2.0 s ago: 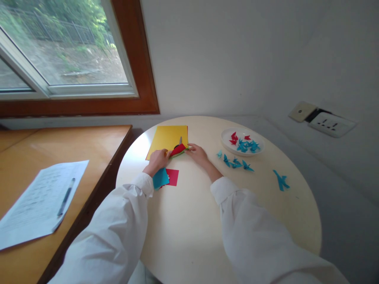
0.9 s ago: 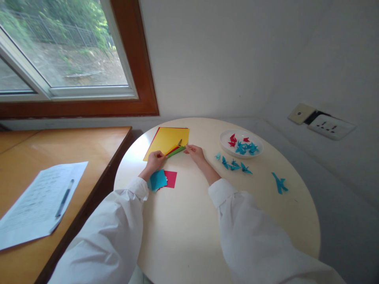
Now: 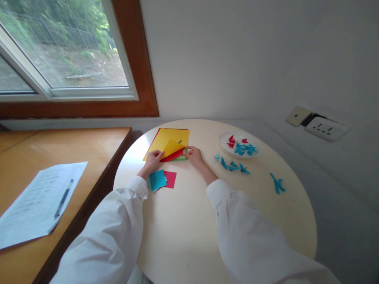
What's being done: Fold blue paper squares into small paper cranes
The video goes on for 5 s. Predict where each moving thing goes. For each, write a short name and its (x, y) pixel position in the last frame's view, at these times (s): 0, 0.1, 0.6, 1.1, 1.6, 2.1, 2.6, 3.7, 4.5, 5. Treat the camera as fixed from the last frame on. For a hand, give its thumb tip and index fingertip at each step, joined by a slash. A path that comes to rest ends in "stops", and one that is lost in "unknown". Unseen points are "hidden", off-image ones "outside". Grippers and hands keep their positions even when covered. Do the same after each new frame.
blue paper strips: (277, 184) (277, 184) (277, 184) (269, 182) (228, 203) (225, 202) (222, 196) (213, 192) (212, 190) (211, 194)
left hand: (166, 151)/(162, 158) (167, 152)/(164, 158) (172, 162)/(171, 158) (193, 189)/(196, 180) (212, 206)/(215, 198) (217, 202)/(220, 204) (216, 195)/(217, 201) (209, 192)/(210, 198) (209, 191)/(209, 193) (212, 194)/(214, 199)
right hand: (183, 153)/(184, 148) (184, 153)/(186, 148) (238, 192)/(232, 187) (271, 185)/(264, 179) (236, 208)/(224, 200) (230, 203)/(223, 198) (231, 195)/(229, 195) (236, 200)/(234, 200) (232, 199)/(230, 203) (215, 195)/(211, 198)

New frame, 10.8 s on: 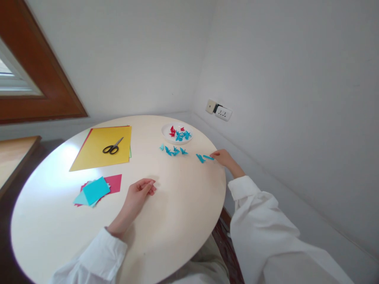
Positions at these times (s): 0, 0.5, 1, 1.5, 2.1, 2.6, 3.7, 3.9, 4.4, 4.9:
left hand: (156, 183)/(156, 183) (156, 182)/(156, 184) (157, 183)/(157, 184) (156, 183)/(156, 184) (142, 182)/(136, 194) (137, 185)/(131, 196) (130, 192)/(127, 173) (147, 192)/(145, 172) unknown
right hand: (210, 156)/(211, 159) (212, 163)/(206, 161) (220, 164)/(214, 163) (210, 157)/(207, 158) (185, 161)/(185, 148) (173, 157)/(174, 142) (171, 177)/(166, 167) (163, 186)/(157, 168) unknown

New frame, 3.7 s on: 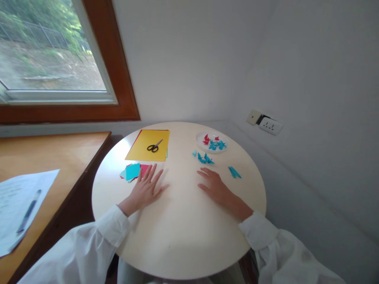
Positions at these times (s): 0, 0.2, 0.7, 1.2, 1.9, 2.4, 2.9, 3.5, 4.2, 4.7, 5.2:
bunch of blue paper cranes: (208, 159) (208, 159) (208, 159) (208, 159) (206, 158) (209, 161) (213, 137) (213, 144) stops
blue paper crane: (201, 159) (201, 159) (201, 159) (201, 159) (201, 159) (201, 159) (201, 159) (201, 159) (220, 135) hidden hidden
small pale blue paper crane: (194, 154) (194, 154) (194, 154) (194, 154) (194, 154) (194, 154) (194, 154) (194, 154) (194, 154) (194, 154) (213, 129)
left hand: (164, 187)/(163, 170) (177, 192)/(178, 173) unknown
right hand: (200, 183)/(197, 173) (192, 190)/(188, 172) unknown

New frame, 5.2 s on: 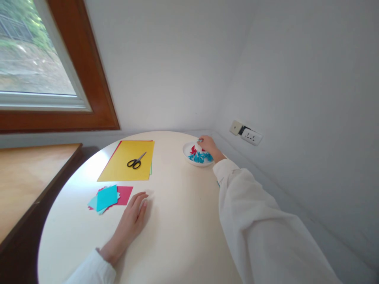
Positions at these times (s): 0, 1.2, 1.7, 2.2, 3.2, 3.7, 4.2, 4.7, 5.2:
white plate: (199, 155) (197, 156) (188, 172) (192, 171) stops
left hand: (146, 202)/(149, 197) (147, 202)/(150, 198) (151, 199)/(152, 197) (180, 164)/(182, 163) (185, 163)/(187, 158) (184, 164)/(186, 160) (183, 167)/(184, 169) (182, 182)/(187, 164) (189, 171)/(192, 163)
right hand: (198, 143)/(198, 141) (193, 167)/(191, 163) (193, 169)/(188, 168) (200, 166)/(194, 163) (200, 162)/(197, 161) (199, 165)/(195, 163) (201, 168)/(196, 168) (194, 184)/(187, 168) (199, 167)/(196, 164)

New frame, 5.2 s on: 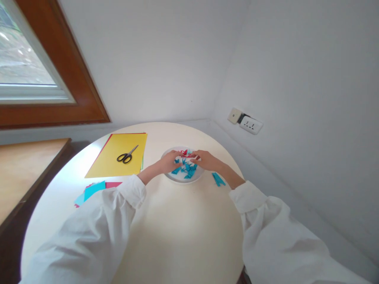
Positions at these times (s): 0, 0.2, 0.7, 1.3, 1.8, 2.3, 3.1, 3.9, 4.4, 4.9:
white plate: (184, 165) (184, 165) (184, 165) (184, 165) (184, 165) (184, 165) (183, 165) (188, 147) stops
left hand: (181, 165)/(184, 156) (175, 159)/(177, 161) (180, 161)/(182, 161) (183, 154)/(184, 156) (180, 154)/(181, 155) (173, 173)/(179, 154) (165, 174)/(166, 166) (183, 159)/(181, 155) (151, 173)/(150, 159) (133, 238)/(138, 219)
right hand: (191, 161)/(188, 157) (192, 157)/(189, 159) (186, 160)/(185, 162) (185, 154)/(184, 155) (190, 147)/(188, 151) unknown

